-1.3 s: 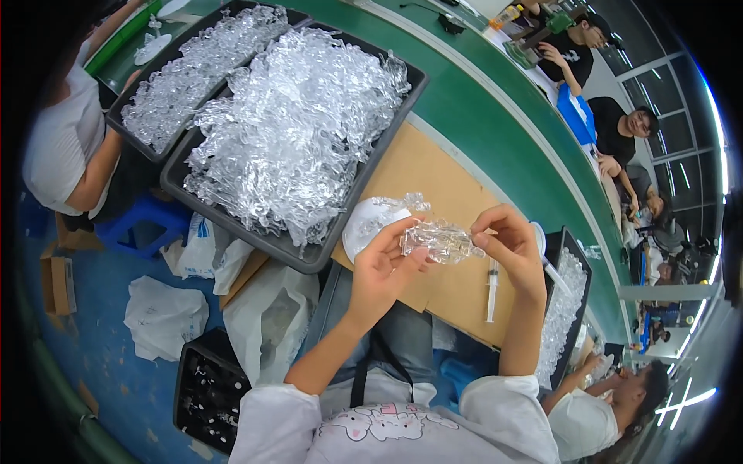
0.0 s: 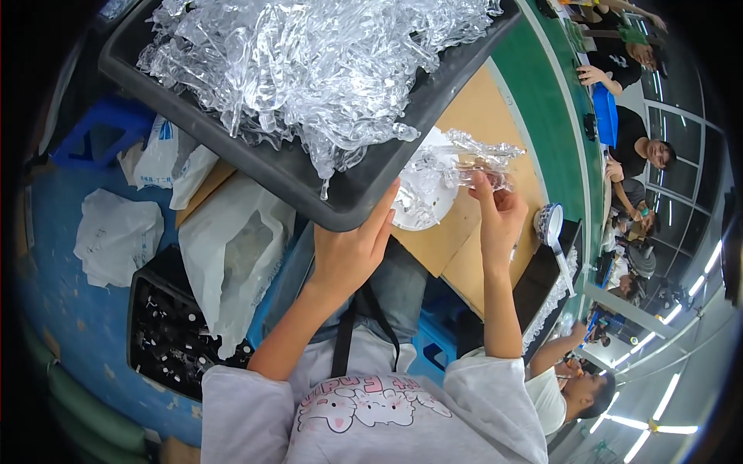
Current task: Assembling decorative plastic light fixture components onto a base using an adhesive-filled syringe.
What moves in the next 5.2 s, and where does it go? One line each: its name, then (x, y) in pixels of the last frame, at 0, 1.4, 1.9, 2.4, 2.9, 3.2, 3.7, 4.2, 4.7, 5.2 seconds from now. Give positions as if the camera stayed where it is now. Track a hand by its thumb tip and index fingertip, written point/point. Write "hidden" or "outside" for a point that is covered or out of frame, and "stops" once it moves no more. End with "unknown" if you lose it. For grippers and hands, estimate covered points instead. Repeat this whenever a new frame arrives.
tall clear plastic figurine: (482, 179) (479, 180) (475, 177) (482, 175) (477, 180) (482, 176) (483, 172) (467, 175) (426, 157) (420, 156)
right hand: (479, 176)/(477, 173) (469, 179)/(477, 168) (470, 177)/(472, 167) (478, 175)/(479, 165) (466, 183)/(477, 166) (470, 178)/(471, 165) (474, 175)/(471, 165) (456, 180)/(461, 164) (546, 280)/(553, 268) (532, 277)/(536, 277)

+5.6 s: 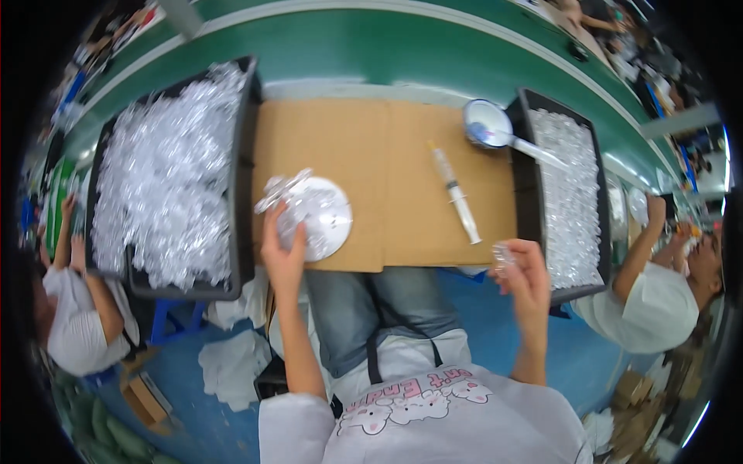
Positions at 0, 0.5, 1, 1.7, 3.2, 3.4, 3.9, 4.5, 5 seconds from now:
white round base with clear cross: (316, 218) (320, 222) (320, 223) (319, 221) (306, 227) (319, 233) (327, 243) (319, 249) (322, 243)
tall clear plastic figurine: (309, 203) (329, 197) (331, 194) (328, 194) (291, 208) (301, 221) (313, 228) (306, 234) (310, 229)
small clear plastic piece: (502, 258) (344, 217) (350, 211) (343, 211) (325, 241) (335, 255) (348, 261) stops
syringe with yellow needle: (455, 194) (455, 194) (455, 194) (455, 194) (455, 232) (447, 260) (437, 263) (428, 263) (430, 255)
left hand: (299, 228)/(284, 208) (310, 216)/(288, 198) (309, 211)/(298, 199) (302, 207)/(294, 197) (270, 205)/(267, 197) (275, 221)/(273, 206) (287, 223)/(288, 212) (283, 228)/(284, 218) (285, 227)/(283, 205)
right hand: (504, 256)/(501, 240) (337, 213)/(350, 210) (337, 211)/(352, 208) (336, 212)/(350, 202) (478, 256)/(475, 244) (487, 288)/(476, 284) (488, 293)/(474, 291) (482, 290)/(471, 289) (481, 285)/(471, 281)

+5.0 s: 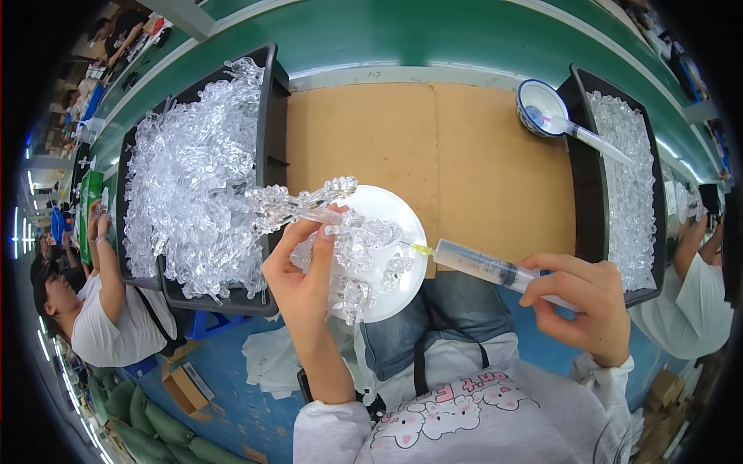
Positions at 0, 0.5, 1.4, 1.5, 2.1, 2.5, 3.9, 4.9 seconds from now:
white round base with clear cross: (370, 253) (379, 225) (386, 203) (388, 204) (374, 210) (357, 214) (349, 212) (498, 127)
tall clear plastic figurine: (356, 234) (365, 198) (376, 171) (377, 173) (360, 184) (339, 189) (319, 189) (495, 85)
small clear plastic piece: (396, 269) (382, 263) (374, 245) (376, 244) (378, 244) (376, 244) (371, 238) (360, 203)
syringe with yellow needle: (493, 270) (492, 252) (486, 261) (486, 261) (484, 262) (477, 263) (484, 274) (523, 176)
left hand: (327, 233)/(324, 208) (318, 224)/(316, 210) (303, 210)/(299, 197) (305, 210)/(301, 197) (306, 211)/(303, 196) (302, 212)/(299, 198) (304, 210)/(298, 191) (311, 176)/(318, 164)
right hand: (546, 304)/(537, 302) (541, 291)/(531, 285) (534, 300)/(525, 296) (534, 300)/(525, 296) (533, 301)/(522, 299) (531, 304)/(518, 299) (542, 314)/(529, 311) (526, 211)/(524, 202)

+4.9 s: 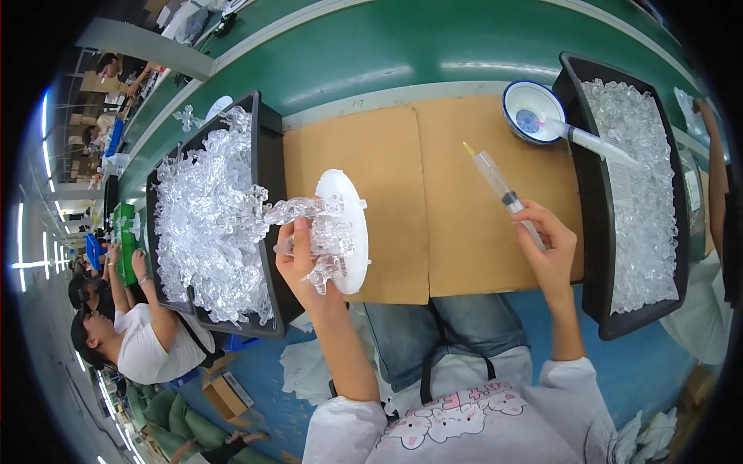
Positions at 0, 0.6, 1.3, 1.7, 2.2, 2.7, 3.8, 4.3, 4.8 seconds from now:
white round base with clear cross: (341, 232) (372, 106) (405, 48) stops
tall clear plastic figurine: (304, 210) (361, 91) (407, 22) (407, 22) (407, 22) (407, 22) hidden hidden hidden
small clear plastic piece: (345, 240) (385, 132) hidden hidden hidden hidden hidden hidden hidden
white round base with clear cross: (217, 109) (217, 109) (217, 109) (263, 81) (327, 244) (320, 269) (332, 251) (345, 240) (346, 239)
tall clear plastic figurine: hidden hidden hidden hidden hidden hidden (421, 166) (411, 169) (431, 183)
left hand: (296, 222)/(304, 208) (337, 117)/(332, 117) (273, 53)/(251, 51) (244, 68)/(240, 66) (329, 173)/(326, 162) (347, 283)/(330, 268) (351, 239)/(321, 209) (360, 230)/(348, 199) (361, 230)/(347, 201)
right hand: (521, 229)/(518, 220) (534, 225)/(535, 199) (535, 280)/(536, 266) (552, 278)/(551, 267) (511, 259)/(505, 246) (225, 212)/(228, 195) (412, 171)/(422, 165) (402, 181)/(420, 169) (418, 191)/(420, 170)

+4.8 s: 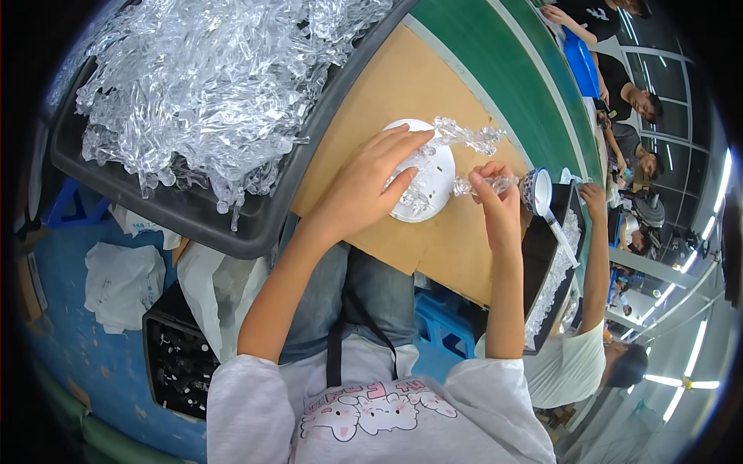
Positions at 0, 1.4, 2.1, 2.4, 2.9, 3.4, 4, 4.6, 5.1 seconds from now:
white round base with clear cross: (418, 172) (412, 172) (413, 173) (415, 172) (412, 170) (410, 174) (390, 165) (341, 146) (354, 156)
tall clear plastic figurine: (485, 184) (465, 164) (460, 169) (462, 169) (460, 165) (456, 167) (414, 153) (365, 135) (376, 142)
small clear plastic piece: hidden hidden hidden hidden hidden hidden hidden (524, 243) (542, 293)
left hand: (409, 169)/(428, 136) (412, 170)/(431, 134) (408, 168)/(428, 135) (406, 169)/(427, 135) (423, 151)/(426, 117) (430, 146)/(433, 135) (401, 134)/(398, 122) (359, 121)/(361, 108) (366, 126)/(364, 115)
right hand: (471, 180)/(479, 167) (465, 176)/(467, 157) (450, 179)/(454, 159) (446, 178)/(450, 159) (444, 175)/(448, 158) (437, 174)/(448, 159) (451, 191)/(459, 176) (520, 245)/(525, 240) (547, 289)/(546, 279)

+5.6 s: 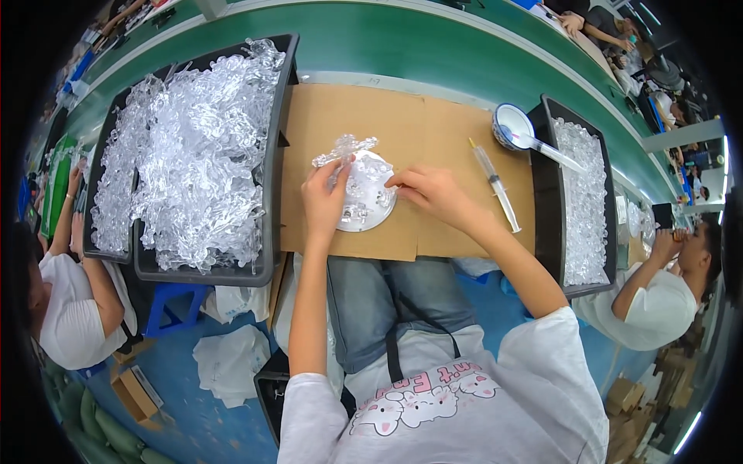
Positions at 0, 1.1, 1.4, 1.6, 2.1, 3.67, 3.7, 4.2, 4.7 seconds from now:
right hand: (400, 193)/(392, 184) (399, 196)/(385, 189) (395, 202)/(384, 196) (392, 199)/(385, 189) (390, 195)/(388, 187) (383, 199)/(389, 194) (383, 199)/(389, 194) (383, 199)/(389, 184) (498, 207)/(499, 185)

